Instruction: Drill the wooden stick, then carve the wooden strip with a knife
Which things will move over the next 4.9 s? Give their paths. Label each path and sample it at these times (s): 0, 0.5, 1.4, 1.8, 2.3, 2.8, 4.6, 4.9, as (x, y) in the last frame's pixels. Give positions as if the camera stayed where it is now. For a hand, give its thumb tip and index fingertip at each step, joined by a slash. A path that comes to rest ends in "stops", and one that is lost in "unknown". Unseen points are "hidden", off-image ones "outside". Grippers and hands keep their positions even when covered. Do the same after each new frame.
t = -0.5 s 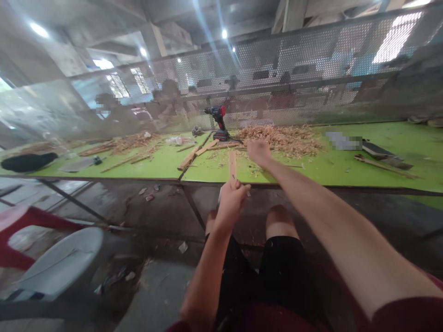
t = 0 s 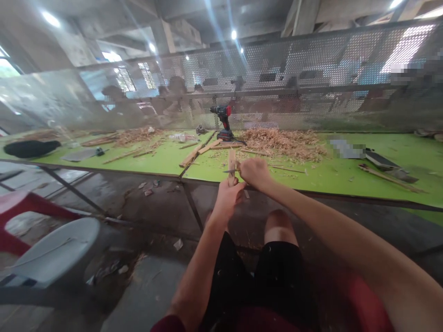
flat wooden strip: (232, 171) (235, 173) (240, 178) (242, 181) (246, 185) (240, 186) stops
small carving knife: (236, 171) (236, 170) (242, 168) (249, 160) (250, 177) (243, 176) (249, 165) (259, 161)
right hand: (236, 164)/(240, 170) (236, 174)/(239, 167) (250, 163)/(248, 169) (251, 165)/(254, 159) (255, 172)/(260, 178) (245, 181)/(247, 173) (246, 163)/(247, 157) (251, 160)/(253, 155)

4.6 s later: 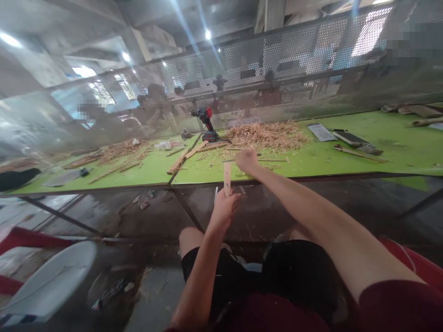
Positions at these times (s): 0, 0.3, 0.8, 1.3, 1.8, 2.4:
flat wooden strip: (227, 183) (225, 184) (228, 186) (225, 187) (217, 192) (240, 199)
small carving knife: (235, 160) (242, 155) (236, 162) (255, 159) (258, 181) (258, 164)
left hand: (247, 196)/(232, 195) (244, 197)/(229, 197) (248, 201)/(234, 199) (232, 190)/(232, 199) (237, 195)/(234, 189) (243, 204)/(245, 205)
right hand: (231, 159)/(232, 153) (235, 155)/(237, 150) (236, 164)/(240, 157) (239, 163)/(249, 172) (239, 187)/(241, 191) (239, 174)/(246, 178)

